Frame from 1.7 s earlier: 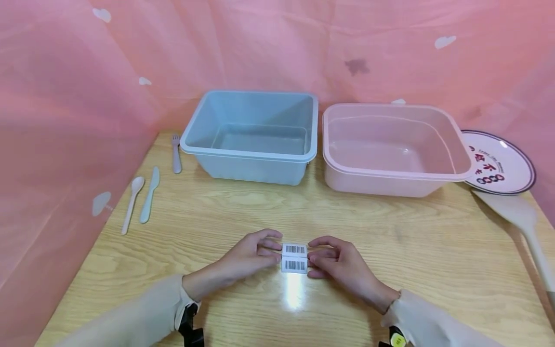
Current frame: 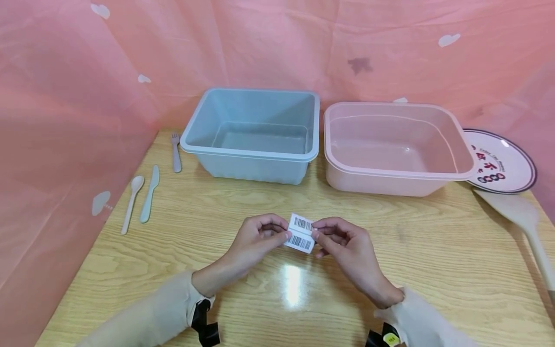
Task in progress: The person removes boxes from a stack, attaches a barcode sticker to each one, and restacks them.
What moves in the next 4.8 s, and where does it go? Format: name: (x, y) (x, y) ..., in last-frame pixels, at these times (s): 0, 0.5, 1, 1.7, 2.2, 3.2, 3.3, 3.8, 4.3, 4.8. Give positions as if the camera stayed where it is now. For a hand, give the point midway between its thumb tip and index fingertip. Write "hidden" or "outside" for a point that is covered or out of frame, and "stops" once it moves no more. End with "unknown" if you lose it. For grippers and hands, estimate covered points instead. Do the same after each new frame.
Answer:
white barcode sticker: (302, 224) (302, 219) (298, 229) (302, 234) (301, 232) (308, 224) (308, 223) (314, 222) (317, 219) (322, 220)
white barcode sticker: (299, 242) (299, 238) (299, 243) (304, 249) (303, 246) (304, 247) (303, 247) (301, 248) (298, 248) (295, 255)
pale blue sticker backing sheet: (300, 233) (300, 229) (298, 238) (303, 243) (302, 240) (304, 236) (303, 237) (302, 236) (300, 237) (296, 246)
left hand: (299, 233) (299, 230) (305, 233) (308, 237) (308, 235) (305, 238) (303, 238) (301, 240) (298, 241) (296, 249)
right hand: (322, 231) (322, 224) (305, 230) (309, 234) (311, 231) (324, 221) (326, 220) (331, 216) (337, 211) (339, 212)

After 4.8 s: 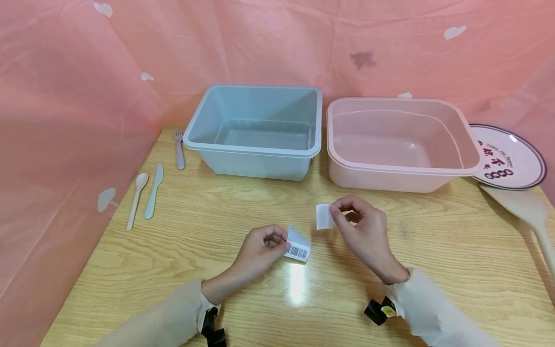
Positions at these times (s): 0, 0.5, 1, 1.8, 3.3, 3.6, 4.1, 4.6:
white barcode sticker: (324, 217) (321, 219) (316, 218) (304, 214) (300, 215) (296, 214) (275, 203) (254, 187)
left hand: (298, 245) (294, 244) (308, 223) (313, 214) (297, 215) (294, 216) (274, 206) (254, 187)
right hand: (342, 209) (339, 210) (333, 210) (316, 219) (321, 216) (317, 215) (295, 203) (272, 188)

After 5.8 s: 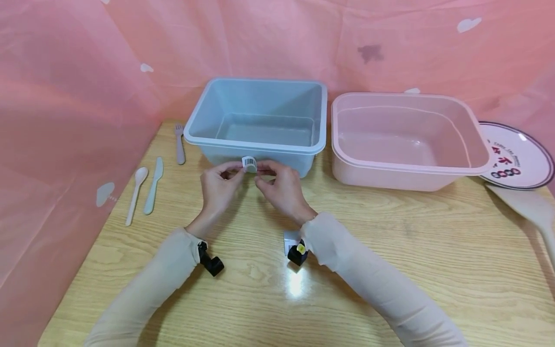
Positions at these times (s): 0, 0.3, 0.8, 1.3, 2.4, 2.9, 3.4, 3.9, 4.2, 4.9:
white barcode sticker: (288, 250) (288, 250) (288, 250) (288, 250) (288, 250) (288, 250) (288, 250) (288, 250) (297, 247) (300, 246)
left hand: (254, 166) (254, 166) (253, 166) (250, 167) (257, 167) (258, 170) (278, 195) (291, 223) (298, 239) (303, 237)
right hand: (264, 171) (265, 170) (268, 169) (271, 171) (261, 172) (264, 175) (290, 192) (316, 222) (316, 240) (315, 241)

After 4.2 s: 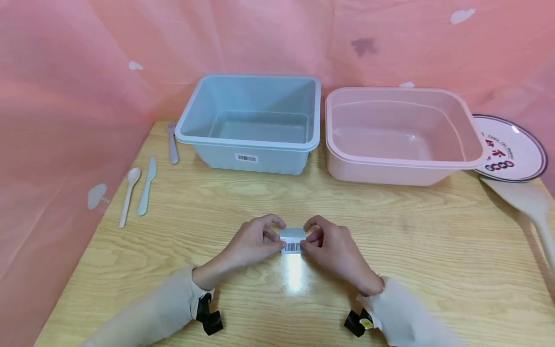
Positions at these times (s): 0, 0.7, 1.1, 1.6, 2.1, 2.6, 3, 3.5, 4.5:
white barcode sticker: (292, 247) (295, 246) (296, 230) (299, 227) (291, 224) (293, 224) (294, 228) (296, 230) (308, 241)
pale blue sticker backing sheet: (292, 239) (296, 239) (296, 225) (297, 223) (289, 222) (290, 222) (292, 221) (295, 220) (289, 225)
left hand: (294, 238) (300, 235) (303, 225) (304, 222) (304, 222) (305, 223) (301, 216) (298, 217) (291, 216)
right hand: (313, 237) (312, 239) (315, 225) (313, 214) (300, 220) (302, 223) (303, 226) (305, 236) (317, 251)

